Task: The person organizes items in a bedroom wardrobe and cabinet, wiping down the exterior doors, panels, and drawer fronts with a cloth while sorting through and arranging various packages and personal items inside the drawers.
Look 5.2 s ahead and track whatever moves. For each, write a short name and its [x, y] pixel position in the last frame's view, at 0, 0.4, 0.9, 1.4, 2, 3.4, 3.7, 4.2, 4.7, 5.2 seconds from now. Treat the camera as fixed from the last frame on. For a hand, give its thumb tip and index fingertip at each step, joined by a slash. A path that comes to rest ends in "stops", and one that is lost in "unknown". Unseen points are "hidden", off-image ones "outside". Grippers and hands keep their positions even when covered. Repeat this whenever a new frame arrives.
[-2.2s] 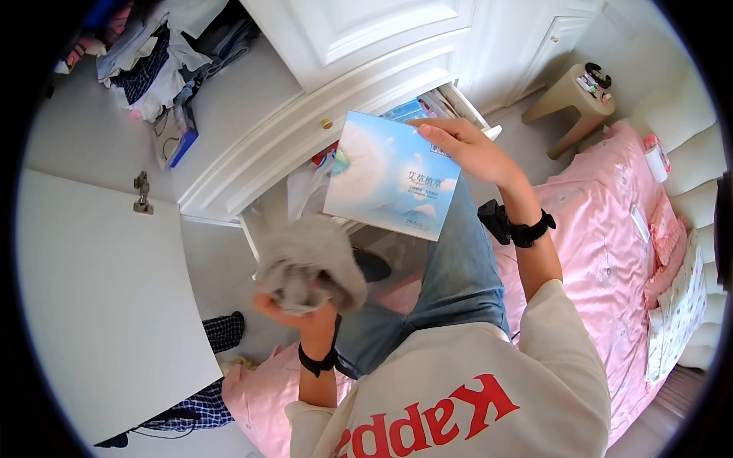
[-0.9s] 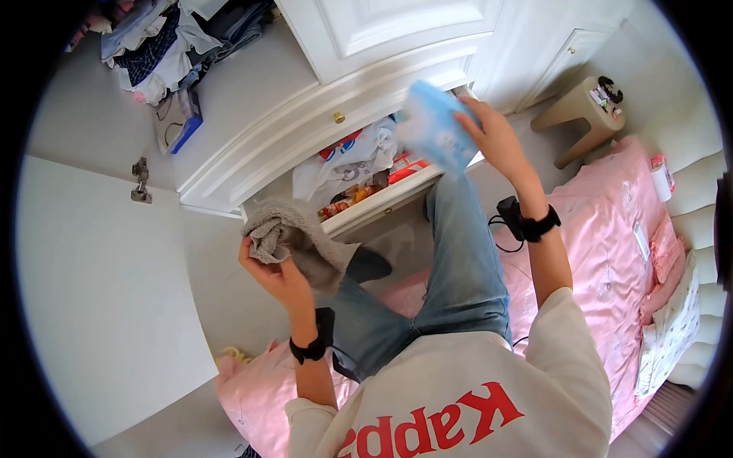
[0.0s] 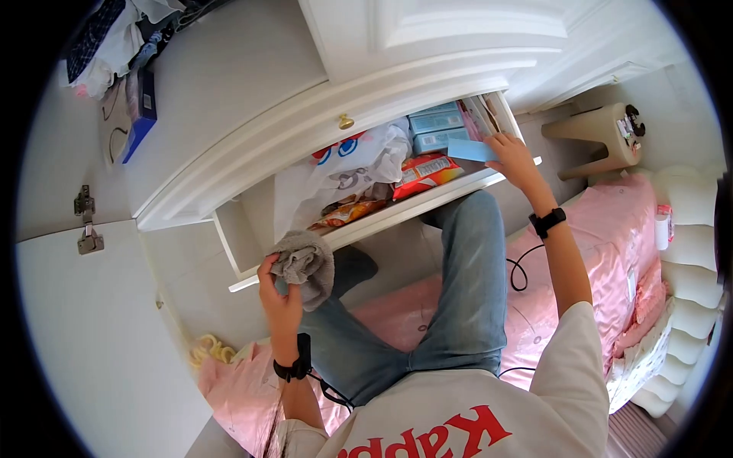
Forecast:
gray cleaning cloth: [305, 266] [367, 259] [383, 255] [398, 243] [313, 247] [413, 205] [413, 204] [416, 205] stops
light blue box: [471, 150] [454, 147] [449, 151] [451, 156] [463, 157] stops
white pineapple-print packet: [480, 118] [480, 118] [480, 118] [480, 118] [480, 118] [489, 126] stops
left hand: [293, 274]/[274, 255] [348, 278]/[347, 259] [373, 272]/[370, 259] [381, 254]/[378, 240] [305, 254]/[294, 245] [414, 224]/[410, 190] stops
right hand: [489, 164]/[485, 142] [464, 164]/[467, 151] [460, 162]/[461, 144] [462, 168]/[464, 145] [336, 266]/[328, 234] [505, 142]/[506, 143] [516, 125]/[515, 123] [512, 134]/[512, 127] [517, 126]/[520, 123] [516, 124]/[517, 124]

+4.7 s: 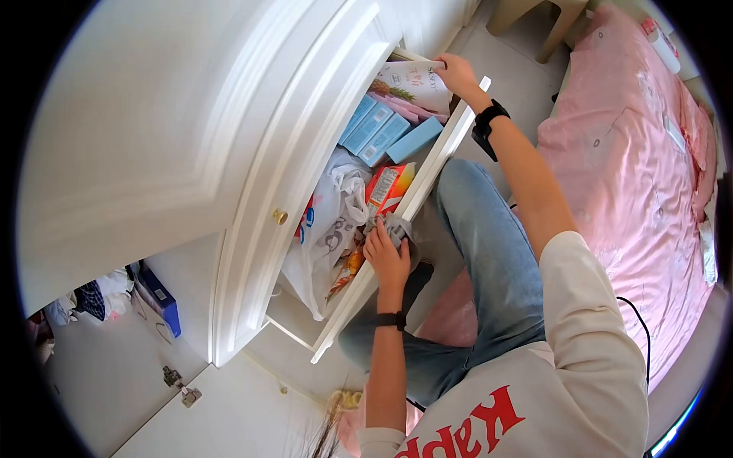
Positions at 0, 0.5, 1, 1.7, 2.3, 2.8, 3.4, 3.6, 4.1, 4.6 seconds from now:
gray cleaning cloth: [397, 232] [396, 230] [396, 230] [394, 229] [391, 236] [366, 276] [322, 316] [316, 316] [342, 328] [357, 306]
white drawer with snacks and boxes: [378, 214] [378, 214] [378, 214] [378, 214] [378, 214] [378, 214] [378, 214] [378, 214] [374, 230] [372, 227]
left hand: [405, 240]/[378, 219] [405, 240]/[378, 219] [404, 240]/[377, 219] [403, 242]/[377, 220] [397, 253]/[374, 231] [371, 286]/[348, 272] [337, 326]/[311, 319] [336, 325]/[310, 318] [346, 334]/[325, 331] [366, 313]/[348, 309]
right hand: [436, 68]/[437, 62] [433, 67]/[436, 64] [432, 61]/[435, 58] [433, 65]/[437, 64] [443, 115]/[442, 108] [409, 262]/[394, 246] [344, 327]/[322, 323] [341, 326]/[321, 322] [370, 321]/[353, 315] [383, 268]/[377, 259]

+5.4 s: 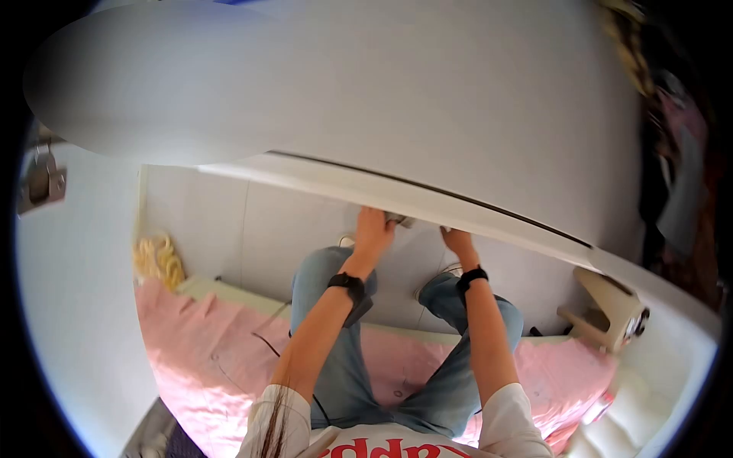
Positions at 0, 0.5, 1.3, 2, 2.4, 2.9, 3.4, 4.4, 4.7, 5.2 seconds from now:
gray cleaning cloth: [396, 219] [387, 307] [412, 320] [418, 332] [404, 321] [398, 305] [395, 304] [380, 365] outside [326, 449]
white drawer with snacks and boxes: [419, 220] [458, 205] stops
white drawer with red bag: hidden hidden [422, 203] [396, 225] [421, 229] stops
left hand: [387, 227]/[383, 205] [381, 317]/[379, 298] [437, 340]/[435, 329] [437, 360]/[438, 349] [420, 338]/[422, 321] [409, 325]/[413, 306] [399, 323]/[404, 303] [367, 375]/[357, 351] outside [305, 450]/[295, 447]
right hand: [440, 230]/[444, 216] [430, 216]/[437, 202] [429, 208]/[434, 195] [415, 261]/[421, 252] [413, 271]/[413, 262] [408, 252]/[411, 237] [407, 266]/[408, 252] [565, 342]/[567, 321] [573, 423]/[581, 405] [558, 397]/[565, 382]

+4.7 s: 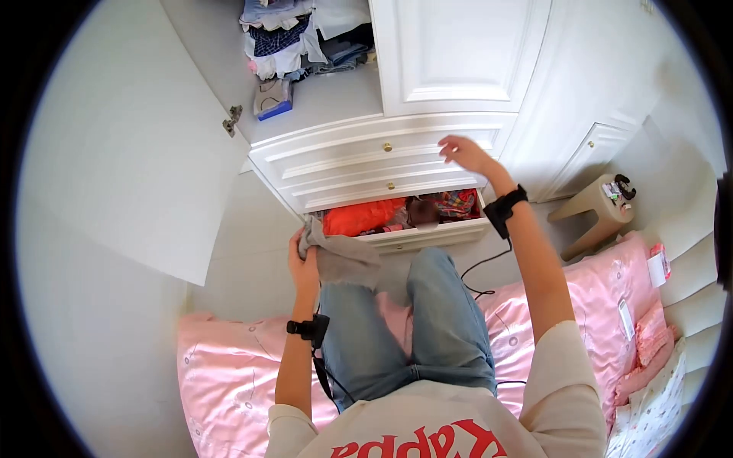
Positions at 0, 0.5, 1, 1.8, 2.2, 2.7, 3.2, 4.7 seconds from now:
gray cleaning cloth: [337, 254] [316, 246] [330, 190] [369, 130] [373, 169] [378, 184] [379, 178] [383, 173]
white drawer with cosmetics: [387, 147] [387, 147] [381, 150] [390, 154] [402, 171] [396, 181] stops
left hand: [311, 243]/[303, 227] [302, 242]/[295, 225] [321, 188]/[317, 170] [359, 120]/[360, 105] [372, 148]/[373, 144] [368, 165]/[366, 155] [370, 159]/[366, 152] [373, 164]/[381, 159]
right hand: [444, 150]/[440, 145] [422, 153]/[420, 148] [382, 153]/[380, 143] [385, 161]/[386, 153] [395, 185]/[393, 178] [393, 215]/[392, 203] [439, 235]/[440, 223] [395, 318]/[396, 320]

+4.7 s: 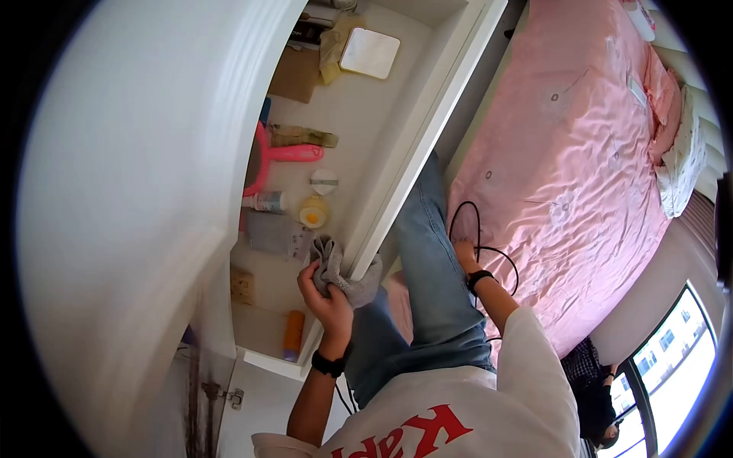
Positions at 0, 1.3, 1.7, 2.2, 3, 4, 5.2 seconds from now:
gray cleaning cloth: [346, 275] [346, 273] [350, 311] [350, 352] [333, 377] [347, 350] [382, 323]
white drawer with cosmetics: [332, 189] [332, 189] [332, 189] [332, 189] [302, 221] [302, 231] [302, 231]
left hand: [326, 283]/[316, 264] [323, 282]/[311, 267] [335, 322]/[317, 325] [333, 362]/[321, 366] [328, 374]/[313, 378] [346, 349]/[332, 349] [370, 323]/[356, 322]
right hand: [449, 247]/[450, 243] [494, 194]/[496, 196] [480, 210]/[478, 208] [386, 347]/[372, 359] [356, 372]/[340, 378] [360, 347]/[338, 351] [407, 311]/[389, 320]

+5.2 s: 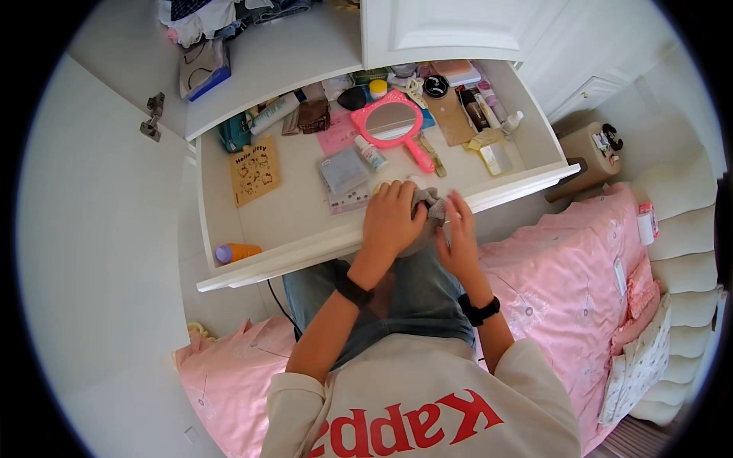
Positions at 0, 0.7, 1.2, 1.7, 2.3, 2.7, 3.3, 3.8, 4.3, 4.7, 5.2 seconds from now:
gray cleaning cloth: [427, 213] [392, 171] [391, 161] [407, 191] [428, 221] [429, 227] [424, 228] [328, 237] [374, 221] [428, 201] [285, 253]
left hand: [420, 205]/[411, 195] [414, 184]/[402, 165] [401, 161]/[384, 155] [407, 191]/[390, 182] [425, 204]/[406, 195] [424, 210]/[406, 198] [417, 214]/[401, 202] [330, 236]/[316, 221] [381, 232]/[366, 208] [443, 214]/[429, 200] [297, 261]/[284, 249]
right hand: [445, 228]/[448, 200] [485, 321]/[485, 317] [599, 228]/[599, 225] [571, 142]/[568, 131] [445, 237]/[454, 209] [440, 241]/[452, 212] [432, 242]/[445, 214] [346, 270]/[332, 223] [386, 259]/[379, 223] [442, 237]/[441, 199] [308, 281]/[298, 247]

